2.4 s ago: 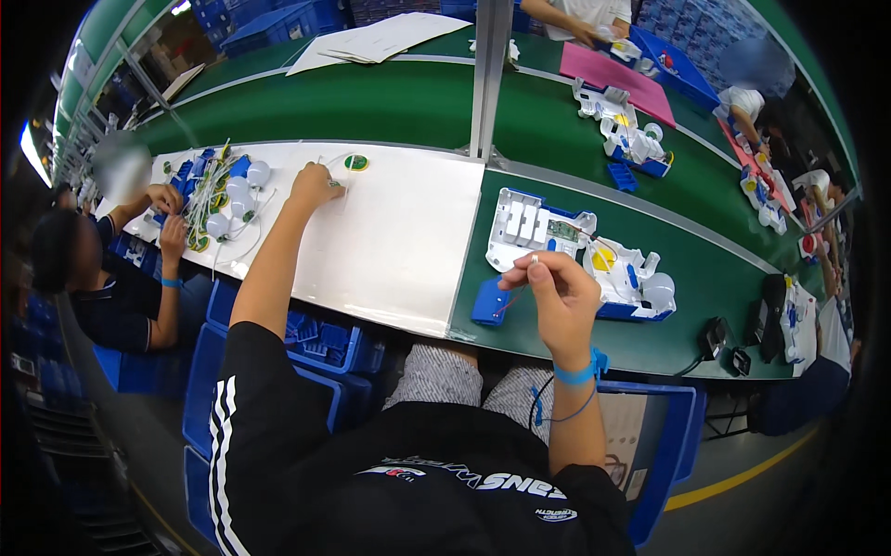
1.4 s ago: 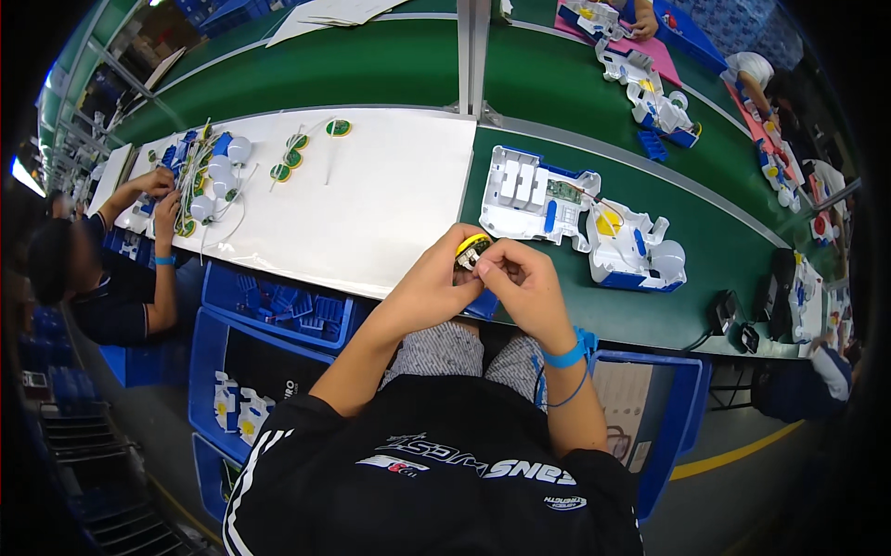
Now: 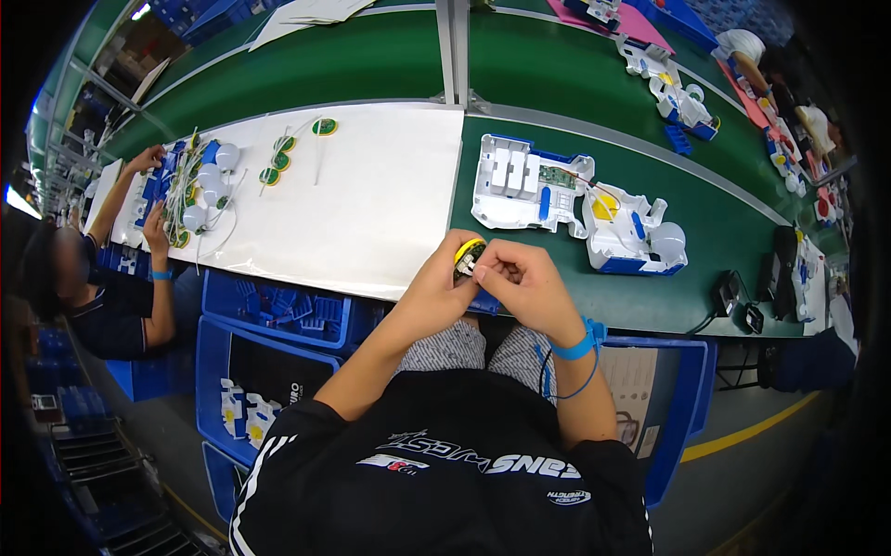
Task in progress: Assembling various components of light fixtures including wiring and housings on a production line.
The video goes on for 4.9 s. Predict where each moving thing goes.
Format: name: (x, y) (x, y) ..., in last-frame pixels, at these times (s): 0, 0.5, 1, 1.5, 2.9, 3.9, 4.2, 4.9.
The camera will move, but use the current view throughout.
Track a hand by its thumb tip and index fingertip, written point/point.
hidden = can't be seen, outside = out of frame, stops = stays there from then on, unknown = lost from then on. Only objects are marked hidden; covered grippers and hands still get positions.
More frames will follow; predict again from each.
yellow round disc with circuit board and wire: (469, 254) (469, 250) (495, 247) (590, 20) (517, 98) (509, 99) (508, 98) (460, 121)
blue battery box with wires: (484, 300) (483, 298) (491, 294) (587, 189) hidden hidden hidden (491, 120)
left hand: (482, 273)/(484, 245) (470, 275)/(469, 241) (492, 279)/(513, 215) (611, 41)/(606, 18) (531, 101)/(527, 94) (523, 102)/(519, 95) (523, 102)/(518, 96) (470, 135)/(468, 113)
right hand: (477, 275)/(482, 279) (478, 268)/(484, 271) (509, 269)/(505, 267) (597, 73)/(598, 62) (537, 175)/(541, 170) (530, 170)/(531, 164) (529, 172)/(529, 165) (497, 151)/(501, 141)

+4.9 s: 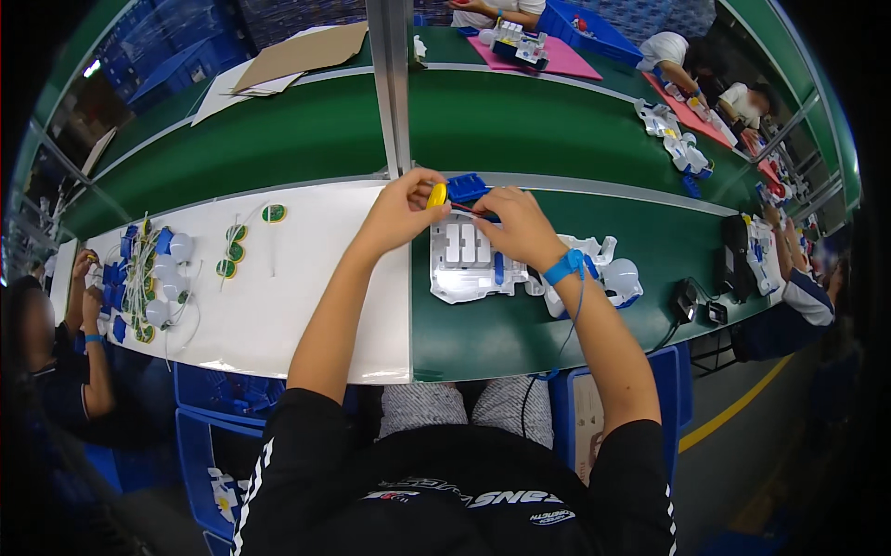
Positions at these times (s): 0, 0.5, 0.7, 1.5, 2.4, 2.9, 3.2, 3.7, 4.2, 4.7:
yellow round disc with circuit board and wire: (437, 196) (421, 210) (420, 210) (419, 209) (415, 212) (413, 222) (403, 225) (410, 220) stops
left hand: (450, 212)/(444, 186) (435, 221)/(424, 199) (431, 220)/(421, 198) (429, 221)/(419, 200) (436, 226)/(424, 203) (431, 236)/(428, 211) stops
right hand: (478, 225)/(481, 212) (503, 239)/(502, 236) (494, 237)/(493, 234) (489, 241)/(487, 236) (475, 214)/(475, 209) (481, 228)/(478, 226) (456, 242)/(455, 219) (449, 267)/(443, 224) (446, 266)/(441, 225) unknown

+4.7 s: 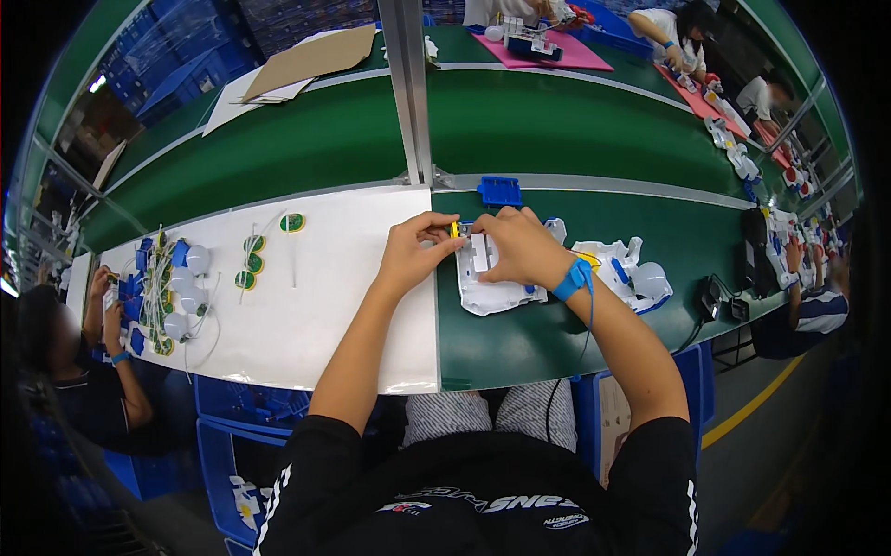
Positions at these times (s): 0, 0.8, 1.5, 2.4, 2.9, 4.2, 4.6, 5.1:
yellow round disc with circuit board and wire: (454, 231) (454, 239) hidden hidden (501, 87) stops
blue battery box with wires: (500, 192) (500, 192) (500, 192) (495, 109) (544, 77) stops
white housing half with circuit board: (498, 269) (496, 267) (501, 262) (489, 141) (532, 99) stops
white housing half with yellow part and bulb: (621, 278) (621, 278) (600, 280) (562, 142) (617, 119) stops
white housing half with yellow part and red wire: hidden hidden hidden hidden hidden (323, 515) (274, 469) (387, 267)
printed cardboard sheet: (615, 417) (615, 417) (615, 417) (615, 417) (615, 417) (615, 417) (615, 417) (630, 431)
left hand: (462, 243)/(458, 220) (456, 229)/(449, 234) (492, 278)/(497, 242) (478, 137)/(483, 112) (320, 370)/(319, 366) (317, 500)/(308, 499) (242, 476)/(234, 451) (345, 253)/(354, 244)

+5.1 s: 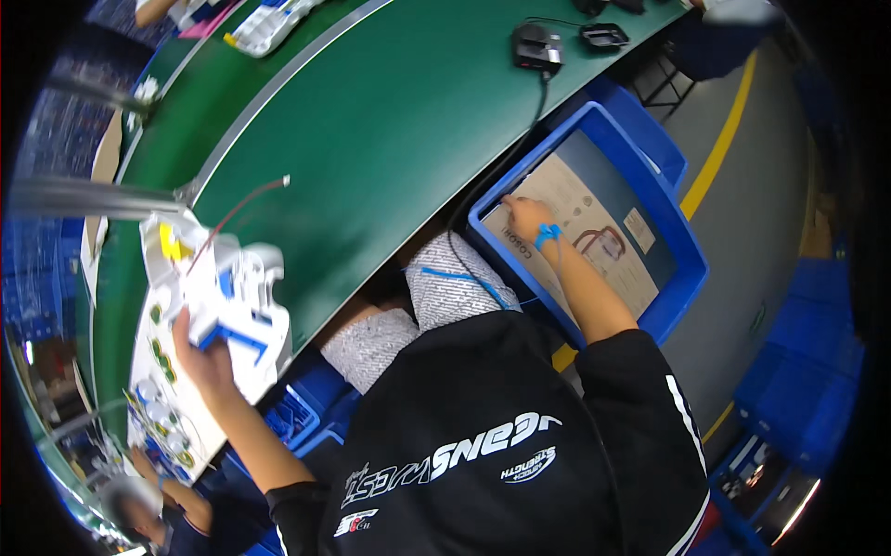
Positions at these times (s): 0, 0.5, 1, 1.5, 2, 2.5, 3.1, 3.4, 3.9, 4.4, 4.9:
white housing half with yellow part and red wire: (219, 289) (248, 197) (255, 194) (229, 225) (204, 265) (210, 246) (225, 212) (234, 199) (275, 177) (280, 155) (189, 219)
printed cardboard sheet: (582, 250) (655, 231) (705, 192) (670, 159) (623, 130) (615, 140) (633, 144) (633, 144) (633, 144) hidden hidden
white housing half with circuit board: hidden (562, 169) (562, 169) (562, 169) (562, 169) (562, 169) (562, 169) (562, 169) (567, 166) (614, 202) (346, 213)
left hand: (180, 314)/(185, 298) (216, 215)/(216, 202) (218, 212)/(219, 199) (198, 232)/(208, 212) (181, 260)/(186, 249) (181, 250)/(191, 231) (189, 228)/(200, 210) (197, 219)/(206, 203) (226, 198)/(230, 185) (237, 199)/(239, 186) (161, 169)/(158, 166)
right hand: (514, 215)/(505, 202) (665, 250)/(686, 260) (766, 267)/(782, 264) (698, 197)/(702, 190) (651, 166)/(655, 162) (660, 164)/(673, 159) (573, 223)/(574, 207) (532, 199)/(546, 164) (548, 187)/(552, 163) (618, 211)/(639, 172) (374, 256)/(330, 218)

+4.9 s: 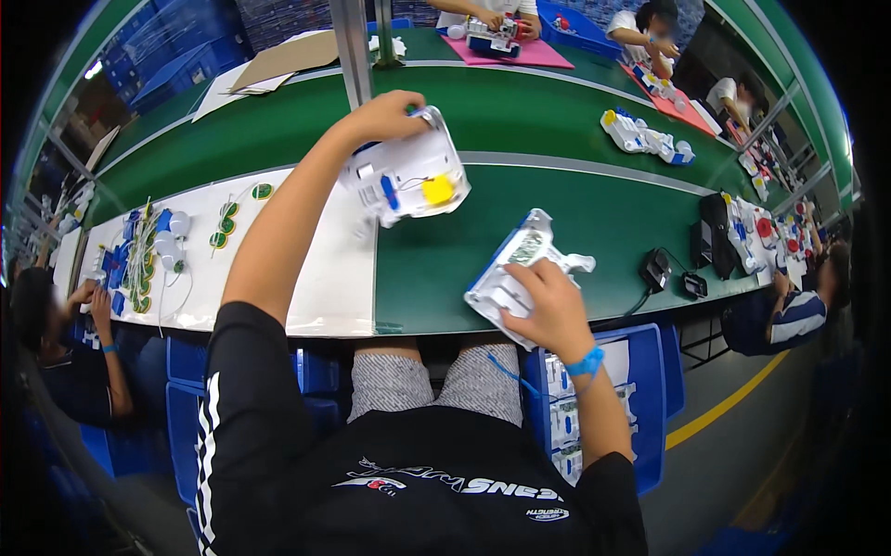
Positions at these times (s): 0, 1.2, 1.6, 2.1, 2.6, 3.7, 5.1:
white housing half with yellow part and red wire: (408, 174) (443, 167) stops
white housing half with circuit board: (522, 275) (434, 263) (434, 263) (434, 263) (434, 263) (430, 266) (420, 257)
left hand: (430, 128)/(420, 122) (394, 216)/(387, 199) (388, 197)/(393, 202) (384, 193)/(391, 199) (397, 204)/(399, 205) (405, 231)/(405, 223) (404, 223)/(402, 217)
right hand: (509, 311)/(512, 269) (410, 215)/(405, 208) (410, 190)/(411, 186) (400, 194)/(397, 188) (402, 199)/(398, 192) (457, 235)/(454, 232) (455, 222)/(448, 211)

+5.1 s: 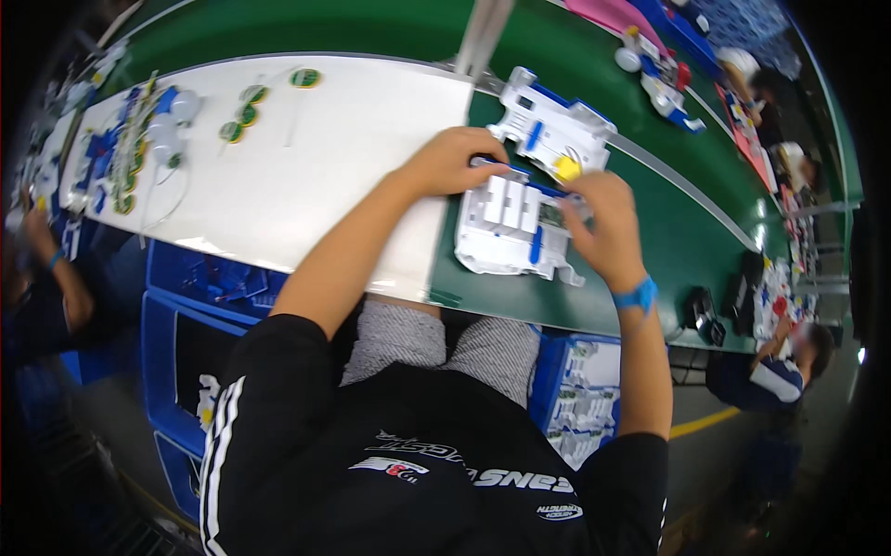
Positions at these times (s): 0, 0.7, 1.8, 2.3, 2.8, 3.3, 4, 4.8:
white bulb with board and cable: hidden (188, 109) (578, 127) (534, 144) (512, 134) (514, 135) (535, 179) (543, 180)
left hand: (502, 175)/(499, 167) (190, 122)/(177, 108) (586, 191)/(609, 88) (550, 193)/(549, 115) (534, 172)/(525, 110) (539, 171)/(526, 112) (526, 201)/(552, 157) (531, 202)/(559, 161)
right hand: (570, 204)/(570, 190) (586, 269)/(592, 268) (562, 205)/(549, 204) (588, 209)/(578, 199) (542, 180)/(544, 171) (550, 185)/(550, 174) (582, 228)/(577, 221) (581, 220)/(576, 215)

